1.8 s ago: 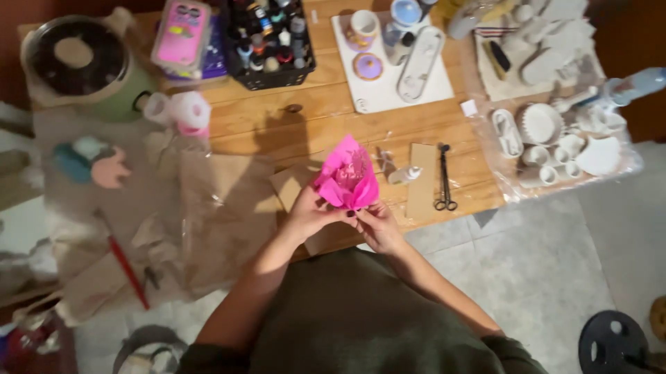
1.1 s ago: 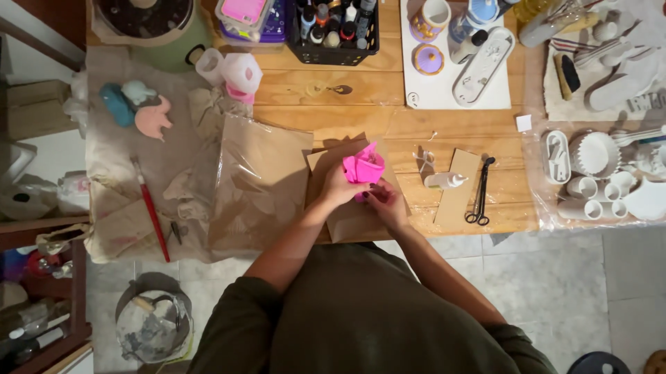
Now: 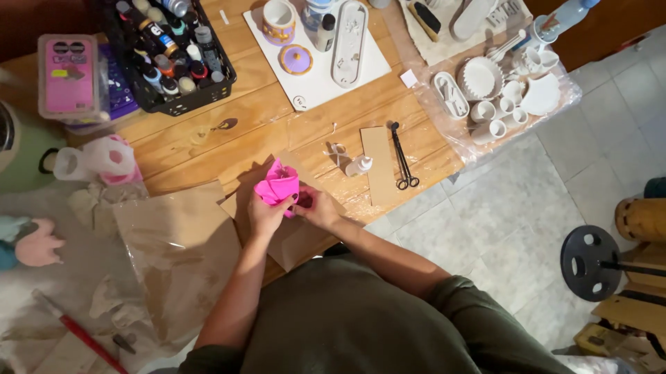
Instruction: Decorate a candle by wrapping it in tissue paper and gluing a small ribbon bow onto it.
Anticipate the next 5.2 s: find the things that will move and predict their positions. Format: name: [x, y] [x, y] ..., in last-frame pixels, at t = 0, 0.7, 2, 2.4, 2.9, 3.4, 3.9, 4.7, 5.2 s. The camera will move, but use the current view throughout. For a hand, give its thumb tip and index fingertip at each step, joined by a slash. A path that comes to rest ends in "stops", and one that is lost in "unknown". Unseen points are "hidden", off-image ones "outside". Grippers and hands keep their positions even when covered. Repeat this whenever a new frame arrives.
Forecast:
candle bouquet wrapped in pink tissue paper: [278, 187] [276, 188] [281, 182] [276, 179] [281, 165] [281, 165] [281, 165] [281, 165] [288, 164]
thin white ribbon: [336, 153] [336, 153] [336, 153] [336, 153] [337, 148] [313, 218] [300, 201] [300, 205] [311, 214]
left hand: [293, 195]/[279, 184] [286, 206]/[267, 199] [292, 212]/[280, 215] [291, 223]/[276, 226] [275, 229]/[265, 230] [283, 220]/[284, 201] [300, 208]/[296, 198] [295, 208]/[294, 202] [302, 216]/[302, 212]
right hand: [294, 207]/[293, 192] [301, 213]/[302, 195] [302, 215]/[298, 208] [376, 126]/[374, 125] [352, 154]/[348, 148] [324, 207]/[318, 204] [310, 200]/[306, 197] [314, 203]/[311, 196] [296, 191]/[299, 186]

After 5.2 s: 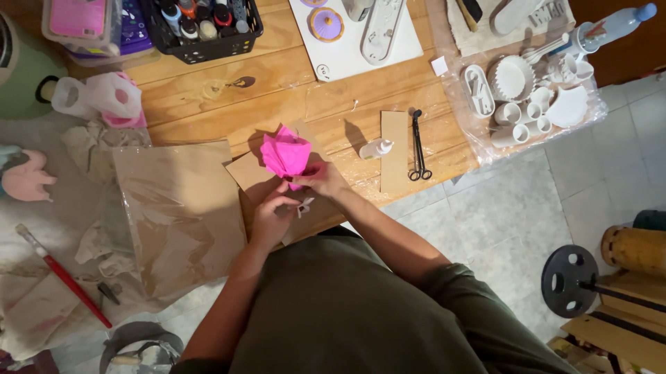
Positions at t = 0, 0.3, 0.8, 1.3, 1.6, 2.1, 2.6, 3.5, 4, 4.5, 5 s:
candle bouquet wrapped in pink tissue paper: [285, 155] [281, 150] [268, 234] hidden outside outside outside hidden hidden hidden hidden
thin white ribbon: [304, 207] [301, 202] [240, 234] outside outside outside outside outside outside outside outside
left hand: [295, 207]/[295, 203] [292, 207]/[293, 201] [243, 241]/[232, 217] outside outside outside outside outside outside outside outside
right hand: [293, 180]/[297, 175] [296, 162]/[292, 162] [311, 166]/[286, 150] outside outside outside outside outside unknown

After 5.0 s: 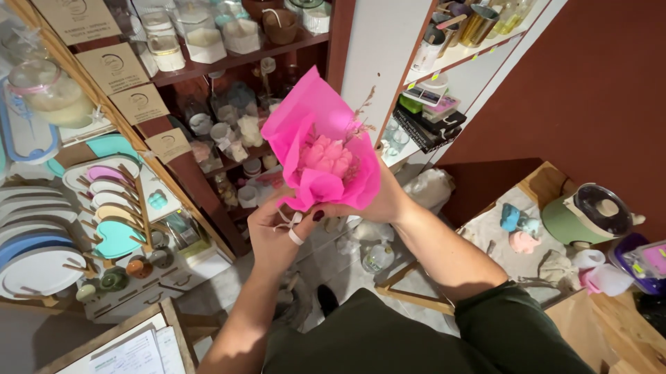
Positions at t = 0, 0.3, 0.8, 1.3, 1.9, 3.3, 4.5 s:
candle bouquet wrapped in pink tissue paper: [323, 151] [347, 145] [420, 146] [388, 99] [384, 114] outside [545, 344]
thin white ribbon: [291, 225] [305, 224] [308, 175] [307, 158] [306, 140] outside [478, 334]
small amber vase: hidden [319, 206] [305, 147] [291, 106] [296, 106] hidden hidden
left hand: [317, 216]/[308, 196] [328, 216]/[319, 192] [312, 162]/[303, 151] [292, 126]/[285, 112] [301, 141]/[303, 135] outside/[545, 366] [485, 327]/[486, 333]
right hand: [325, 215]/[323, 145] [355, 173]/[343, 136] [404, 181]/[417, 149] [388, 134]/[390, 124] [396, 137]/[387, 135] outside outside

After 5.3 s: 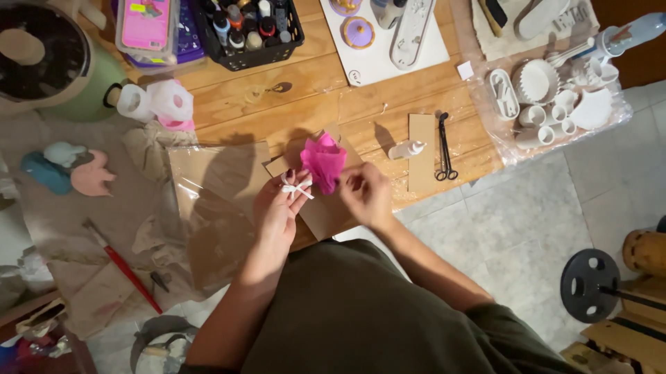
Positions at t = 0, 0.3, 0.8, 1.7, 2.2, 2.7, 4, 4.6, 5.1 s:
thin white ribbon: [297, 187] [309, 185] [313, 187] [322, 191] [343, 208] [337, 216] [337, 221] [342, 216] [348, 206]
left hand: [290, 173]/[293, 172] [296, 186]/[296, 183] [301, 198]/[303, 193] [268, 203]/[266, 189] [324, 219]/[325, 213] [329, 224]/[336, 217] [331, 221]/[331, 217] [333, 211]/[332, 207] [338, 207]/[335, 200]
right hand: [337, 188]/[343, 175] [321, 194]/[322, 188] [331, 194]/[332, 187] [373, 196]/[375, 194] [370, 199]/[371, 199] [354, 223]/[353, 215] [341, 220]/[344, 211] [345, 212]/[348, 204] [354, 210]/[361, 205]

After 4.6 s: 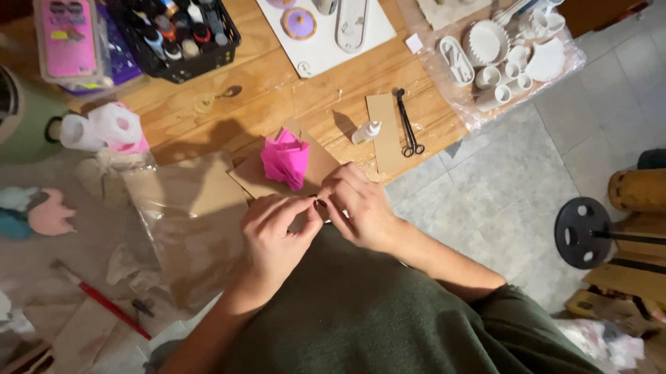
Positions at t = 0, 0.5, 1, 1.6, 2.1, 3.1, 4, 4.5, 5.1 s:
left hand: [310, 203]/[307, 198] [311, 197]/[306, 190] [315, 202]/[314, 194] [314, 212]/[311, 203] [317, 207]/[312, 201] [311, 203]/[307, 189] [314, 206]/[316, 188] [300, 205]/[297, 196] [304, 203]/[303, 194]
right hand: [323, 202]/[324, 193] [329, 197]/[334, 190] [330, 198]/[338, 191] [336, 205]/[347, 199] [331, 200]/[336, 195] [331, 194]/[338, 191] [329, 201]/[337, 195] [342, 191]/[349, 188] [334, 201]/[336, 194]

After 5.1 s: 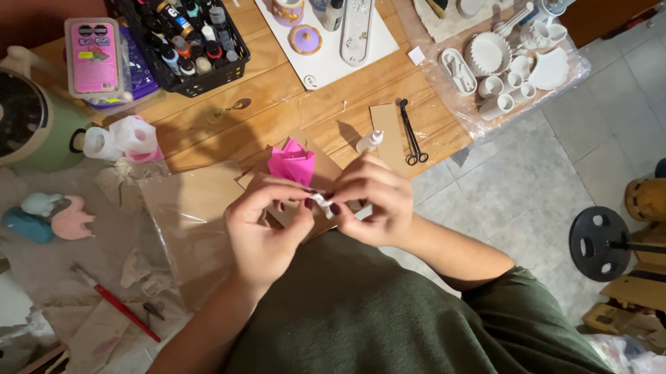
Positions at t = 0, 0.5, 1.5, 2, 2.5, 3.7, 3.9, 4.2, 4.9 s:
thin white ribbon: [323, 204] [312, 198] [308, 195] [300, 204] [295, 193] [317, 181] [319, 177] [308, 168] [304, 162]
left hand: [306, 207]/[304, 197] [303, 195]/[297, 187] [297, 192]/[295, 180] [285, 206]/[288, 206] [290, 191]/[287, 189] [276, 177]/[275, 173] [292, 174]/[292, 169] [316, 172]/[315, 160] [309, 168]/[310, 166]
right hand: [334, 204]/[335, 197] [337, 210]/[336, 187] [322, 196]/[316, 187] [320, 201]/[318, 199] [312, 192]/[317, 185] [329, 178]/[327, 179] [326, 177]/[324, 170] [321, 167]/[321, 161] [303, 180]/[310, 173]

